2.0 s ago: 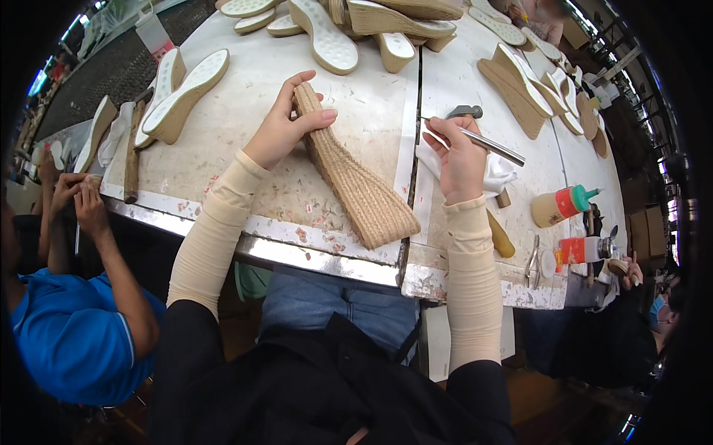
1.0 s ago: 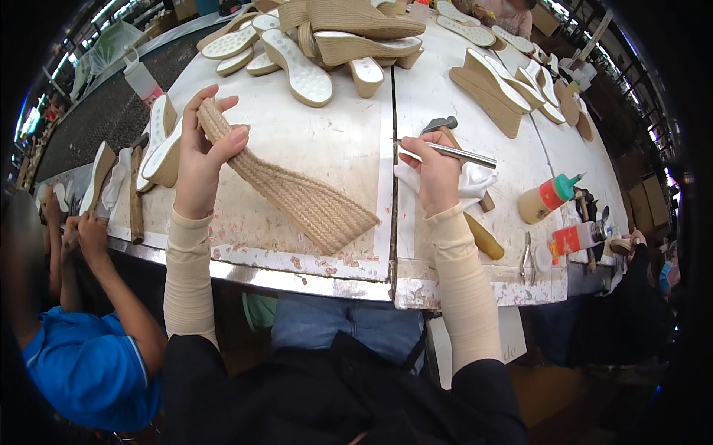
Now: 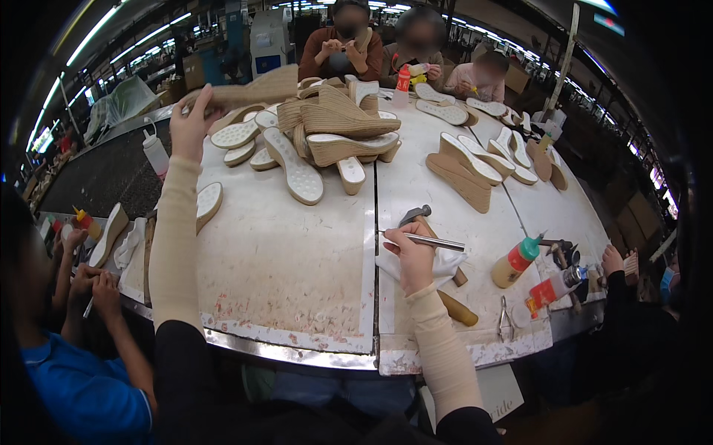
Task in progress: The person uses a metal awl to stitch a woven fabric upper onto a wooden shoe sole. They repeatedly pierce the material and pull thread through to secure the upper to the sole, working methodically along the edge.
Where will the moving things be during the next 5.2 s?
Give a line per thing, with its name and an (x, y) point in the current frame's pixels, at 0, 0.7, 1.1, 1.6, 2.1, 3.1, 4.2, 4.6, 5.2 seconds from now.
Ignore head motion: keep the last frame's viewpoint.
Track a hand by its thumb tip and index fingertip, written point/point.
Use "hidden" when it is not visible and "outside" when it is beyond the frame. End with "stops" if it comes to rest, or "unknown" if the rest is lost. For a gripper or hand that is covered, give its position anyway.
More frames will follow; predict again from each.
jute-wrapped wedge sole: (460, 181) (460, 181) (460, 181) (457, 176) (455, 184) (317, 285) (316, 295) (320, 319) (318, 324)
metal awl with silver handle: (428, 240) (414, 243) (429, 238) (478, 191) (467, 193) (378, 278) (413, 255) (370, 303) (363, 301)
left hand: (206, 92)/(204, 92) (324, 213)/(322, 202) (336, 233)/(337, 227) (340, 227)/(338, 228) (338, 224)/(335, 227) (344, 227)/(348, 211) (296, 311)/(296, 294) (302, 317)/(305, 302) (301, 318)/(306, 305)
right hand: (389, 230)/(399, 232) (378, 232)/(387, 236) (398, 218)/(395, 227) (475, 181)/(486, 181) (468, 197)/(475, 188) (349, 273)/(365, 272) (376, 240)/(372, 230) (325, 303)/(321, 297) (320, 315)/(329, 304)

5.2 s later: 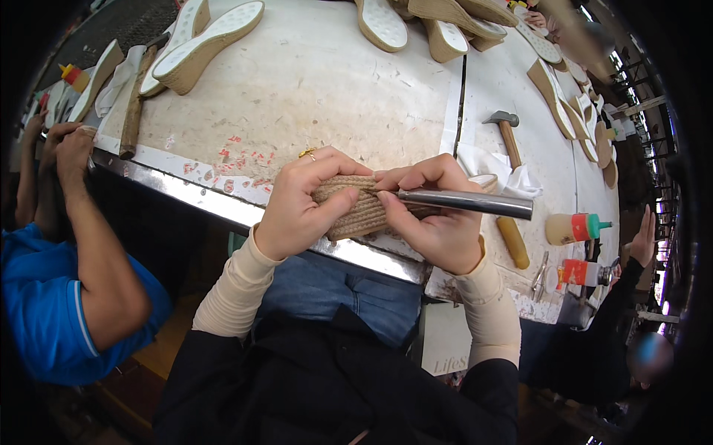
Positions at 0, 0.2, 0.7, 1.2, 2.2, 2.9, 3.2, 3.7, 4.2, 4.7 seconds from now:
jute-wrapped wedge sole: (373, 208) (372, 208) (371, 206) (371, 206) (373, 207) (379, 206) (385, 203) (389, 203) stops
metal awl with silver handle: (457, 200) (456, 203) (460, 202) (459, 180) (459, 183) (458, 154) (482, 166) (484, 203) (480, 214) (481, 211)
left hand: (351, 194)/(362, 177) (353, 195)/(364, 179) (352, 193)/(364, 180) (363, 201)/(367, 182) (357, 198)/(366, 179) (365, 193)/(367, 179) (362, 186)/(366, 178) (375, 194)/(382, 174) (375, 188)/(384, 178) (368, 199)/(384, 180)
right hand: (385, 197)/(408, 187) (384, 196)/(408, 186) (384, 195)/(405, 186) (387, 192)/(408, 172) (388, 190)/(409, 172) (387, 179)/(413, 152) (412, 174)/(448, 149) (416, 202)/(441, 189) (411, 203)/(437, 193) (410, 202)/(434, 192)

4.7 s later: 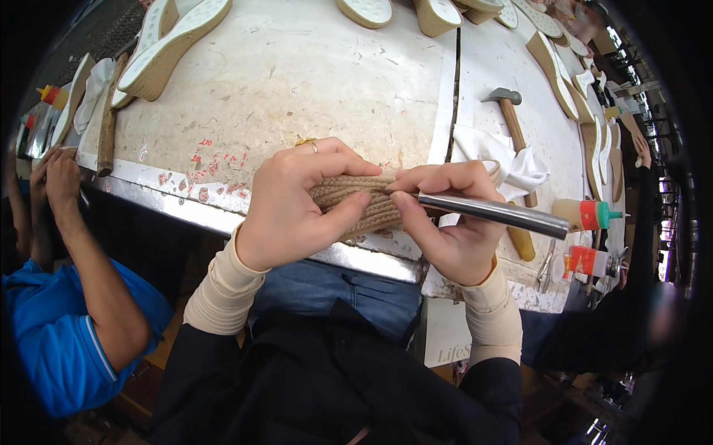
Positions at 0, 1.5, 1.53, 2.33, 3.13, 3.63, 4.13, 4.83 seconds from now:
jute-wrapped wedge sole: (377, 205) (377, 212) (377, 212) (383, 204) (384, 204) (383, 202) (389, 201) (397, 202)
metal awl with silver handle: (481, 209) (482, 175) (482, 174) (488, 170) (497, 179) (491, 188) (528, 190) (502, 191)
left hand: (353, 197)/(370, 175) (363, 197)/(369, 180) (363, 197)/(369, 180) (365, 194)/(378, 175) (370, 185)/(372, 175) (373, 198)/(375, 178) (379, 188)/(369, 177) (391, 200)/(393, 176)
right hand: (400, 199)/(426, 188) (398, 189)/(434, 162) (399, 189)/(436, 160) (404, 183)/(439, 156) (408, 186)/(442, 161) (408, 187)/(439, 168) (451, 184)/(487, 167) (426, 192)/(453, 175)

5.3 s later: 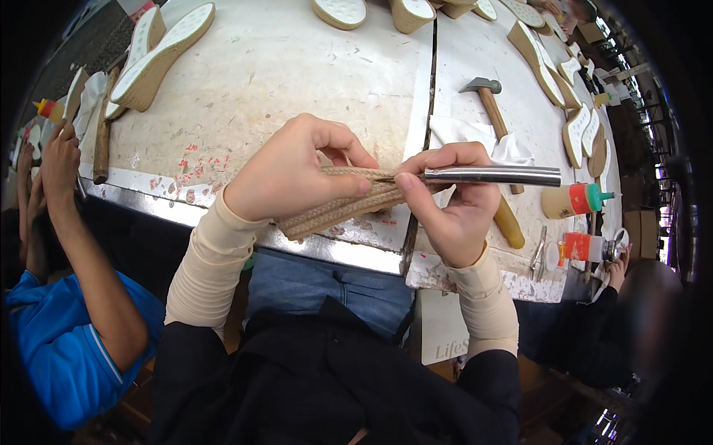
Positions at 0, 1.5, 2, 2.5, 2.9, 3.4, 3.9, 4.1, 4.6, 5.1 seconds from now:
jute-wrapped wedge sole: (368, 195) (368, 198) (368, 193) (369, 190) (367, 188) (371, 191) (375, 191) (378, 190) stops
metal awl with silver handle: (479, 175) (484, 167) (497, 178) (467, 206) (466, 204) (469, 198) (513, 188) (503, 194) (490, 195) (498, 183)
left hand: (368, 191)/(370, 175) (367, 190)/(367, 175) (371, 195)/(368, 170) (375, 208)/(374, 171) (376, 208)/(373, 171) (369, 204)/(368, 175) (374, 182)/(366, 174) (375, 183)/(371, 165) (384, 189)/(388, 170) (385, 178)/(391, 171)
right hand: (402, 179)/(430, 161) (403, 178)/(429, 157) (424, 177)/(446, 164) (409, 205)/(432, 188) (407, 203)/(428, 187) (406, 187)/(431, 186) (470, 174)/(493, 171) (448, 187)/(472, 180) (431, 187)/(461, 184) (440, 181)/(470, 175)

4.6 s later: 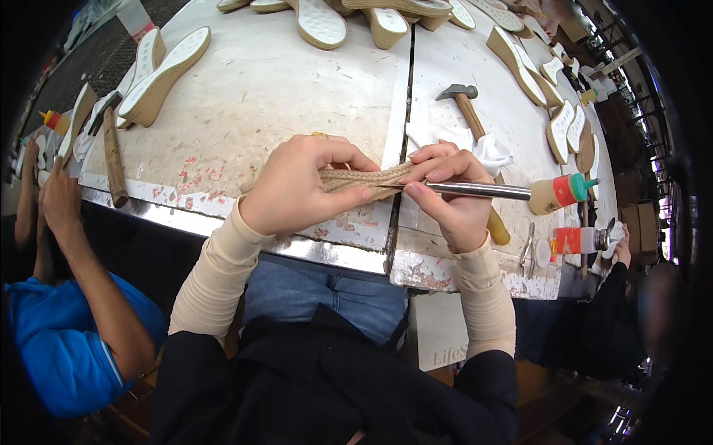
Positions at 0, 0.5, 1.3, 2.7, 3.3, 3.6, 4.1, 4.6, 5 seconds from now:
jute-wrapped wedge sole: (359, 186) (360, 187) (354, 186) (357, 185) (357, 184) (360, 186) (361, 191) (337, 190) (262, 150)
metal awl with silver handle: (463, 189) (470, 177) (462, 191) (473, 174) (473, 173) (473, 166) (510, 154) stops
left hand: (362, 191)/(366, 174) (362, 180)/(369, 175) (370, 211)/(368, 178) (375, 186)/(366, 182) (374, 187)/(366, 183) (374, 186)/(363, 182) (368, 177)/(364, 178) (274, 212)/(240, 116) (254, 213)/(171, 105)
right hand: (406, 187)/(434, 181) (414, 180)/(442, 172) (406, 191)/(436, 183) (417, 176)/(441, 168) (415, 177)/(443, 165) (418, 172)/(442, 164) (487, 143)/(493, 138) (497, 141)/(501, 140) (493, 140)/(494, 141)

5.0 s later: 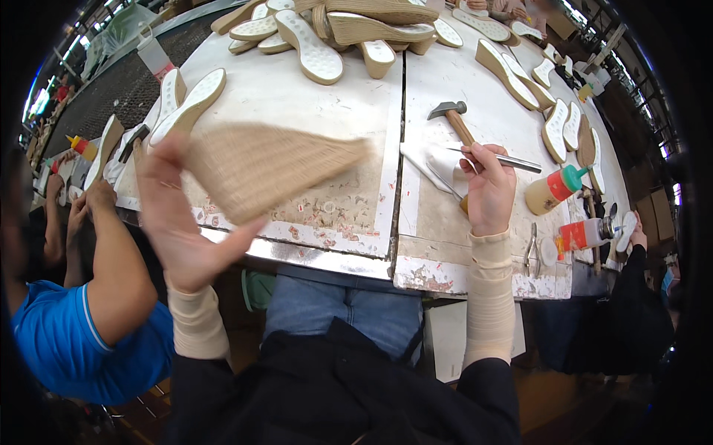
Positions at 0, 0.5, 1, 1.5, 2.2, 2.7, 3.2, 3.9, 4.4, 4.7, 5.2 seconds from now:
jute-wrapped wedge sole: (270, 167) (309, 182) (316, 185) (309, 186) (306, 180) (296, 175) stops
metal awl with silver handle: (499, 158) (488, 159) (464, 184) (464, 182) (387, 151) (379, 174) (375, 184) (373, 185) (374, 182) (380, 169) (374, 172)
left hand: (267, 219)/(201, 135) (351, 232)/(388, 164) (318, 195)/(279, 140) (285, 179)/(217, 129) (287, 184)/(246, 122) (293, 184)/(247, 120) (294, 179)/(249, 120) (291, 180)/(245, 120) (290, 181)/(244, 120) (293, 180)/(244, 119) (302, 181)/(245, 121)
right hand: (479, 147)/(481, 147) (462, 146)/(464, 140) (419, 172)/(432, 169) (424, 171)/(433, 169) (328, 161)/(339, 155) (322, 180)/(330, 172) (318, 185)/(327, 179) (317, 185)/(326, 179) (316, 184)/(325, 178) stops

